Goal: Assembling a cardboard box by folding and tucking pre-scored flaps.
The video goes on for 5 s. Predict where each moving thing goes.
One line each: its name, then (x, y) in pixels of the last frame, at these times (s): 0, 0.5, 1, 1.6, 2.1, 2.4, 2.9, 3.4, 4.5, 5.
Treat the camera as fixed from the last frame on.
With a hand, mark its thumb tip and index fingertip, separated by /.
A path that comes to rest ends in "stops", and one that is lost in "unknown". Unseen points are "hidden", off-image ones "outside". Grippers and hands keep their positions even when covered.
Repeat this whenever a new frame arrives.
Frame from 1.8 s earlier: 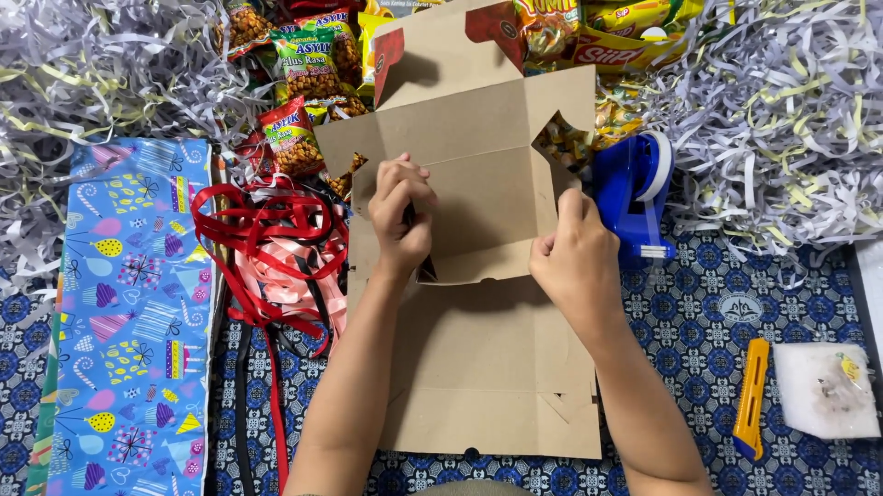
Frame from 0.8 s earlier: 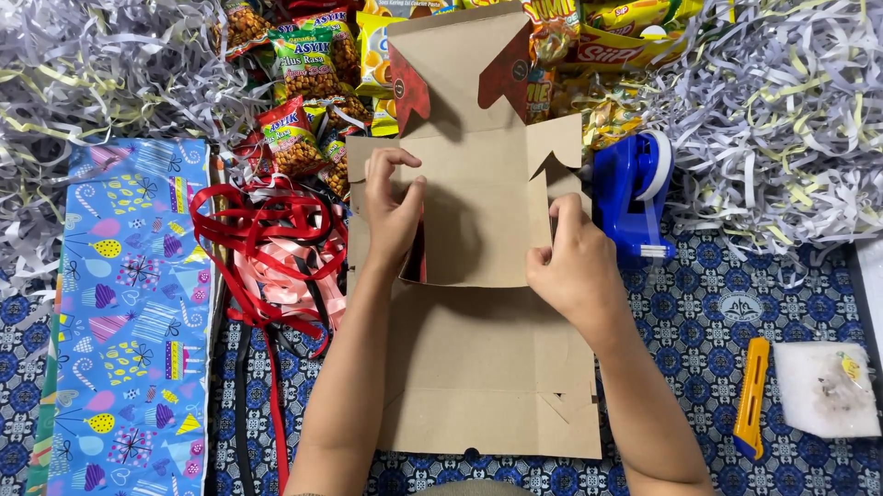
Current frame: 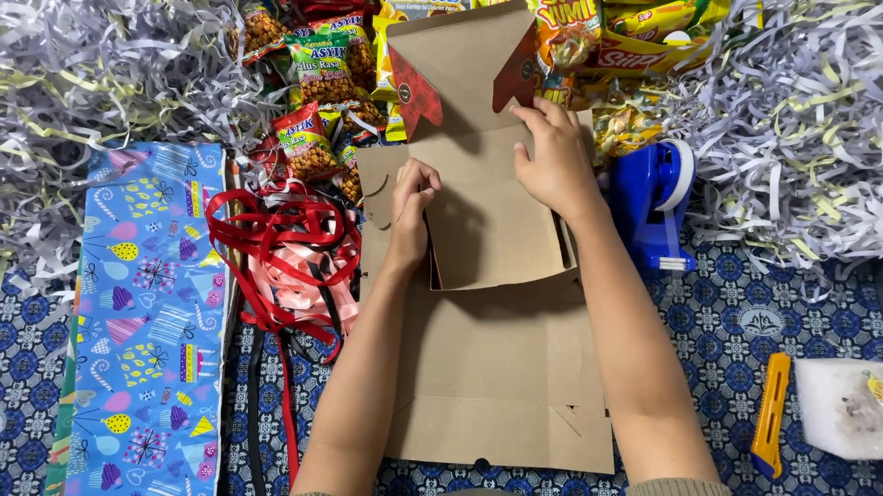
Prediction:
brown cardboard box with red printed flaps: (483, 168) (490, 171) (501, 170) (494, 171) (493, 166) (492, 165) (492, 168) stops
left hand: (431, 192)/(438, 190) (427, 199)/(427, 200) (433, 197)/(437, 183) (450, 237)/(475, 190) (436, 237)/(443, 193) (461, 209)/(453, 177) (416, 236)/(415, 241) (424, 223)/(415, 253) (421, 203)/(414, 222) (421, 229)/(412, 249)
right hand: (522, 148)/(515, 111) (542, 150)/(536, 116) (562, 178)/(567, 130) (555, 220)/(552, 163) (566, 244)/(585, 263) (564, 239)/(582, 258) (567, 239)/(585, 270) (573, 252)/(596, 288) (562, 236)/(583, 265) (577, 256)/(592, 289)

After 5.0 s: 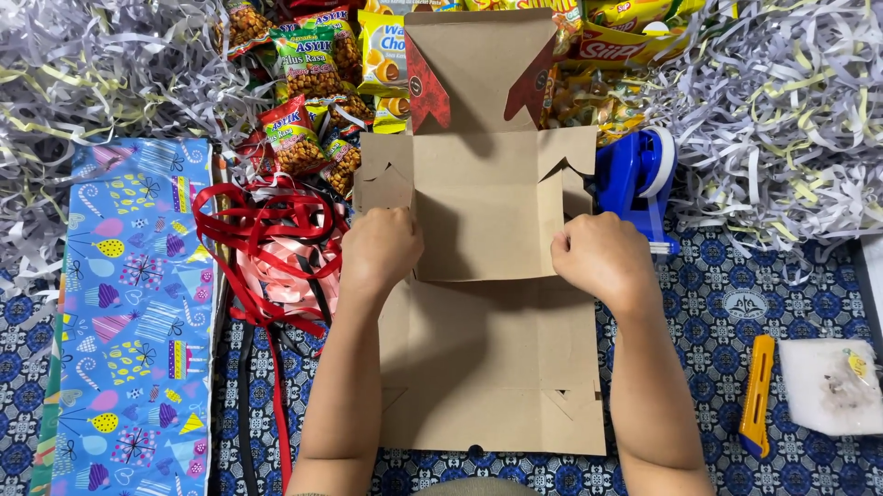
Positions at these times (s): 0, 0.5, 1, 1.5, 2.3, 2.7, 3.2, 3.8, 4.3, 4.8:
brown cardboard box with red printed flaps: (477, 164) (478, 161) (477, 159) (478, 160) (474, 159) (475, 160) (477, 158) (474, 159) (493, 147) (491, 147)
left hand: (409, 221)/(401, 241) (416, 233)/(410, 254) (424, 191)/(403, 198) (414, 202)/(406, 193) (541, 281)/(557, 216) (549, 281)/(554, 224) (543, 286)/(544, 239) (535, 287)/(525, 241) (508, 266)/(514, 239) (494, 246)/(497, 224)
right hand: (562, 242)/(578, 274) (553, 236)/(571, 245) (575, 192)/(568, 169) (562, 210)/(552, 188) (572, 190)/(556, 173) (568, 185)/(572, 148) (565, 183)/(567, 160) (550, 206)/(535, 178) (564, 185)/(551, 191) (543, 199)/(532, 210)

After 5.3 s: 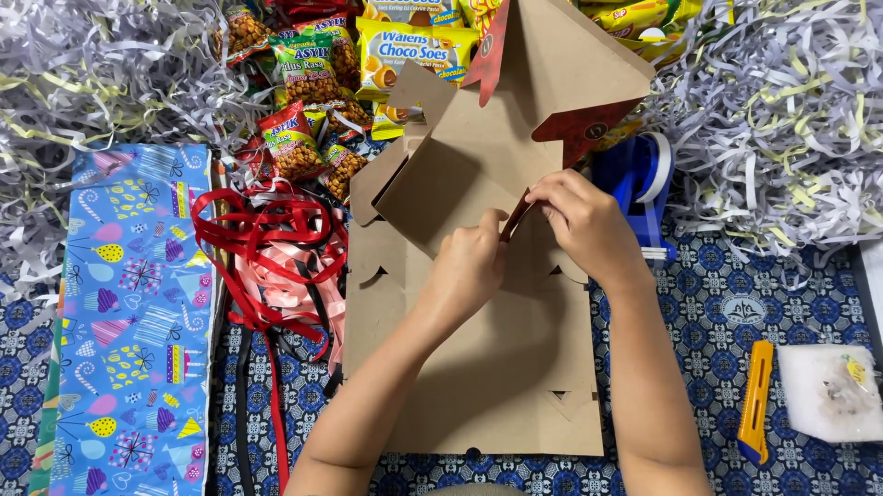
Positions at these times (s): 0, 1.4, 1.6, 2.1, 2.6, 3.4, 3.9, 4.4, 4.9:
left hand: (497, 246)/(501, 222) (509, 248)/(508, 233) (506, 245)/(503, 233) (508, 250)/(512, 244) (506, 245)/(510, 238) (508, 247)/(511, 238) (512, 251)/(514, 238) (522, 258)/(514, 238) (408, 188)/(397, 153)
right hand: (539, 201)/(531, 199) (524, 230)/(528, 226) (525, 224)/(521, 215) (549, 199)/(536, 210) (553, 209)/(535, 213) (558, 211)/(535, 214) (554, 214)/(533, 219) (562, 208)/(540, 223) (570, 184)/(558, 196)

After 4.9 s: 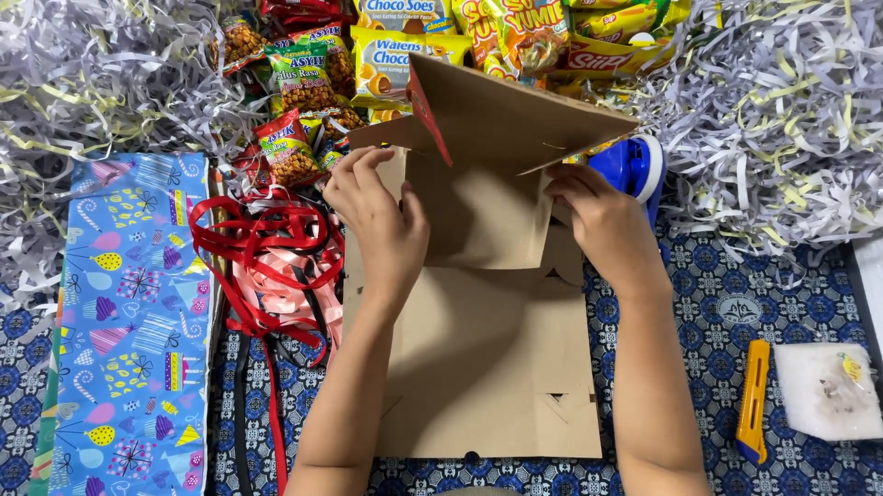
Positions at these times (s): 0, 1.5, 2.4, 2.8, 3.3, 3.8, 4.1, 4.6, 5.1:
left hand: (402, 193)/(390, 159) (455, 219)/(440, 202) (409, 225)/(419, 209) (448, 223)/(437, 216) (443, 233)/(439, 230) (443, 234)/(439, 227) (447, 230)/(443, 231) (443, 215)/(441, 226) (450, 224)/(446, 228)
right hand: (562, 187)/(550, 199) (560, 172)/(552, 163) (569, 174)/(556, 155) (564, 172)/(548, 159) (550, 179)/(539, 168) (474, 261)/(480, 245) (491, 252)/(484, 238) stops

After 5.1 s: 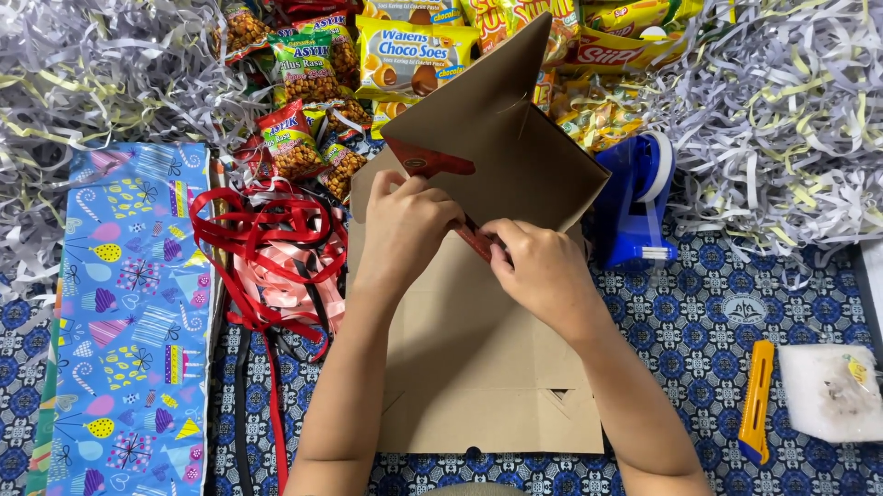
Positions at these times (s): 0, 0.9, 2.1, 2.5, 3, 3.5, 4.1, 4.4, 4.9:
brown cardboard box with red printed flaps: (501, 154) (499, 155) (500, 151) (511, 152) (517, 152) (524, 156) (513, 149) stops
left hand: (456, 220)/(452, 224) (453, 218)/(458, 219) (456, 225)/(459, 220) (463, 217)/(466, 219) stops
right hand: (499, 247)/(487, 232) (502, 247)/(494, 234) (504, 254)/(498, 244) (510, 244)/(501, 242) (516, 240)/(504, 227) (519, 234)/(508, 229) (513, 236)/(504, 229) stops

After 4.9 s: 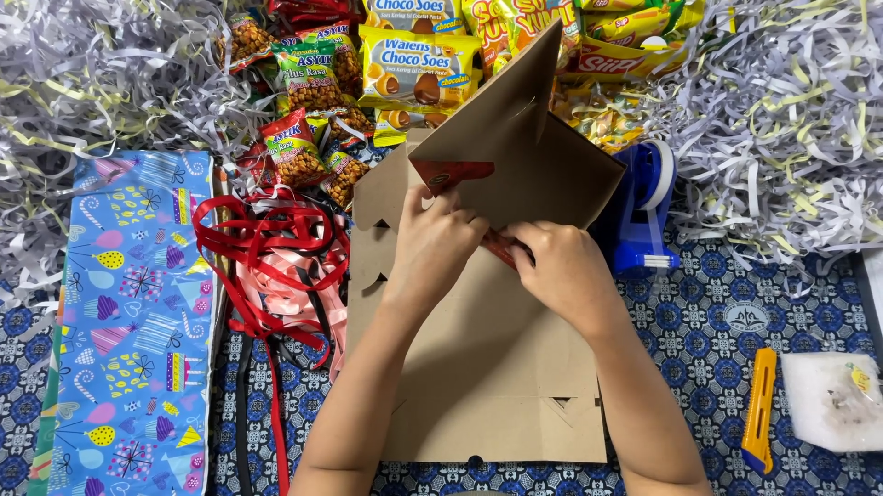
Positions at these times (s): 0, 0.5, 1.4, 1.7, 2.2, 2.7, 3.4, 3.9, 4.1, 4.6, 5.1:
left hand: (474, 227)/(474, 231) (469, 218)/(470, 231) (458, 218)/(472, 226) (463, 219)/(474, 229) (464, 216)/(480, 232) (470, 213)/(481, 232) (467, 218)/(482, 230) (475, 221)/(482, 229) (475, 221)/(486, 231) (485, 237)/(492, 225) (441, 229)/(462, 227)
right hand: (514, 246)/(507, 236) (513, 243)/(509, 237) (524, 246)/(518, 230) (524, 243)/(518, 238) (528, 236)/(522, 231) (527, 240)/(521, 238) (532, 247)/(517, 224) (529, 247)/(520, 229) (528, 246)/(519, 232) (524, 253)/(523, 243) (543, 264)/(540, 245)

